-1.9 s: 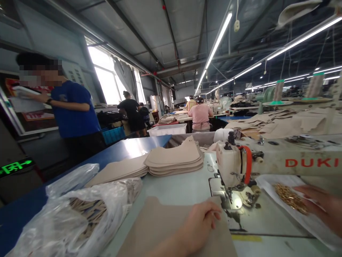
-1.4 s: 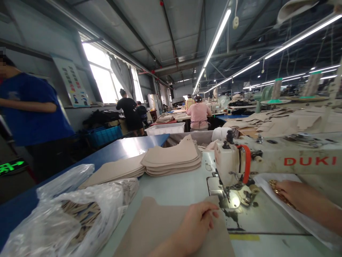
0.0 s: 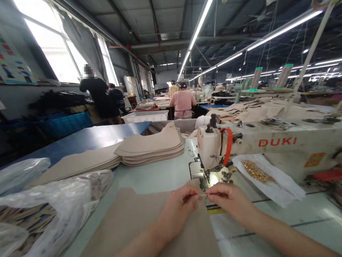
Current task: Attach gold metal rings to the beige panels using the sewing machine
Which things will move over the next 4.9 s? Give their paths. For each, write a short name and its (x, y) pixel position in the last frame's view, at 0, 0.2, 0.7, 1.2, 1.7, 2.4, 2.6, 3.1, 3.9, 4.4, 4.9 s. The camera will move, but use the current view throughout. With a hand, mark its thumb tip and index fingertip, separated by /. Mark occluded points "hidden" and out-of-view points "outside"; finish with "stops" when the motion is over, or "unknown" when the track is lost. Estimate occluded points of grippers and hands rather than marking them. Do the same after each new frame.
gold metal ring: (206, 195) (205, 195) (206, 197) (207, 200) (200, 197) (199, 200) (199, 200) (198, 196) (198, 194) (198, 196) (200, 198)
small beige fabric tab: (201, 196) (201, 196) (203, 198) (204, 200) (197, 197) (199, 203) (201, 200) (199, 196) (201, 194) (201, 195) (202, 197)
left hand: (198, 198)/(200, 202) (198, 197)/(201, 202) (201, 198)/(202, 202) (205, 199)/(201, 202) (201, 190)/(195, 195) (198, 205)/(197, 202) (193, 208)/(196, 204) (195, 200)/(195, 200) (201, 197)/(202, 198) (200, 197)/(203, 205) (200, 199)/(201, 203)
right hand: (208, 198)/(204, 198) (207, 198)/(202, 198) (208, 202)/(205, 199) (208, 204)/(211, 198) (200, 199)/(202, 198) (201, 200)/(203, 199) (199, 217)/(200, 201) (205, 199)/(205, 203) (205, 197)/(205, 201) (204, 197)/(205, 197) (204, 199)/(206, 202)

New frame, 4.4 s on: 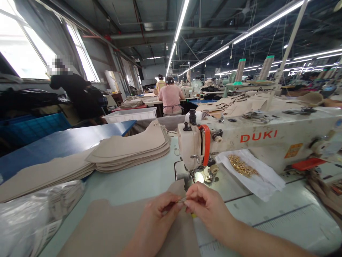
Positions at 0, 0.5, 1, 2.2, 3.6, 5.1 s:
small beige fabric tab: (183, 201) (184, 203) (186, 205) (190, 191) hidden hidden
left hand: (182, 203)/(185, 211) (182, 206)/(183, 209) (182, 205)/(184, 211) (187, 201)/(191, 203) (189, 196)/(192, 202) (189, 197)/(193, 202)
right hand: (186, 203)/(187, 203) (187, 205)/(188, 208) (188, 207)/(188, 209) (193, 198)/(193, 202) (206, 224)/(208, 222) (202, 227)/(204, 224)

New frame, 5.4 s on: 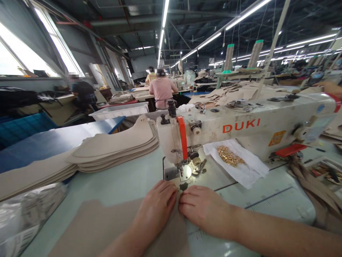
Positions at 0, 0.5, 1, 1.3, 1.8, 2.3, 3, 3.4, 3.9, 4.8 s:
beige fabric panel: (122, 232) (122, 232) (122, 234) (122, 234) (125, 230) (134, 211) (134, 210) (131, 214) (131, 205) (127, 212)
left hand: (177, 192)/(178, 197) (177, 191)/(179, 194) (178, 191)/(179, 195) (177, 192)/(179, 196) (178, 189)/(183, 192) (180, 174)/(183, 177) (179, 174)/(183, 175) (177, 181)/(182, 176) (178, 180)/(180, 174) (176, 183)/(179, 176)
right hand: (183, 216)/(183, 214) (183, 217)/(183, 214) (183, 216)/(183, 214) (182, 210)/(180, 205) (183, 204)/(183, 201) (186, 189)/(184, 186) (186, 189)/(183, 186) (187, 195)/(188, 193) (186, 192)/(188, 192) (185, 197)/(186, 196)

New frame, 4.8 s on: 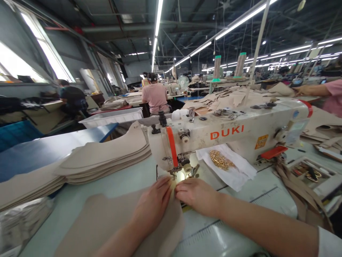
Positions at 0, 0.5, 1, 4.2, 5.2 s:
beige fabric panel: (120, 225) outside (27, 161) (101, 152) (101, 152)
beige fabric panel: (24, 184) (24, 184) (24, 184) outside (108, 254)
small beige fabric tab: hidden (165, 197) hidden hidden (72, 233)
left hand: (170, 191)/(174, 184) outside/(162, 227) (47, 162)/(66, 141) outside (43, 256)/(67, 236)
right hand: (179, 204)/(181, 203) (174, 224)/(172, 222) (172, 220)/(164, 219) outside outside/(134, 256)

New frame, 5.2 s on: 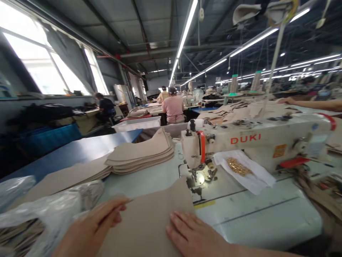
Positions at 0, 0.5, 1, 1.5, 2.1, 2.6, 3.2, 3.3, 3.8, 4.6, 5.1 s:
gold metal ring: hidden hidden hidden (228, 166) (196, 191) (192, 190) (189, 187) (189, 187) (191, 191) stops
small beige fabric tab: (128, 201) hidden hidden hidden (190, 192) (188, 190) (187, 190) (187, 190) (189, 193) (186, 191) (185, 194)
left hand: (116, 210)/(124, 203) (181, 187)/(184, 188) (182, 187)/(184, 188) (182, 187)/(185, 187) (185, 196)/(191, 198) (185, 194)/(190, 196) (184, 193)/(188, 197) (183, 192)/(186, 197) (187, 196)/(187, 203) (185, 184)/(188, 190) (191, 191)/(188, 193)
right hand: outside/(167, 231) (236, 167)/(228, 165) (233, 164)/(233, 169) (229, 168)/(226, 167) (197, 192)/(199, 192) (189, 193)/(189, 191) (189, 188)/(188, 190) (189, 189)/(188, 191) (193, 195)/(194, 195) (189, 188)/(193, 191) (188, 190)/(192, 192)

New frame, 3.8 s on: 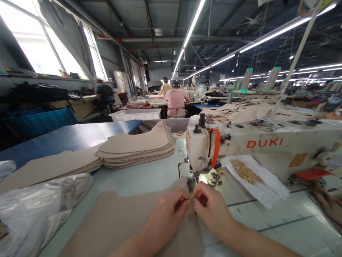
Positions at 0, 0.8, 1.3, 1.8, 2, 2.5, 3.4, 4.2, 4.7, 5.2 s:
gold metal ring: (192, 197) (192, 197) (190, 198) (186, 205) (187, 202) (188, 200) (189, 200) (188, 201) (186, 197) hidden
small beige fabric tab: (190, 199) (187, 198) (186, 201) (188, 206) (189, 201) (191, 200) (191, 201) (191, 199) (190, 196) (193, 191)
left hand: (187, 202)/(187, 211) (187, 190)/(189, 196) (194, 200)/(189, 200) (182, 205)/(184, 206) (182, 206)/(184, 206) (189, 206)/(185, 201) (189, 202)/(188, 200) (182, 194)/(188, 195) (183, 212)/(187, 193) (190, 197)/(193, 201)
right hand: (194, 202)/(195, 202) (192, 196)/(195, 197) (191, 197)/(194, 199) (189, 213)/(190, 206) (194, 205)/(192, 210) (196, 203)/(195, 208) (195, 204)/(193, 207) (198, 203)/(196, 206) (196, 200)/(195, 203) (195, 199)/(196, 200)

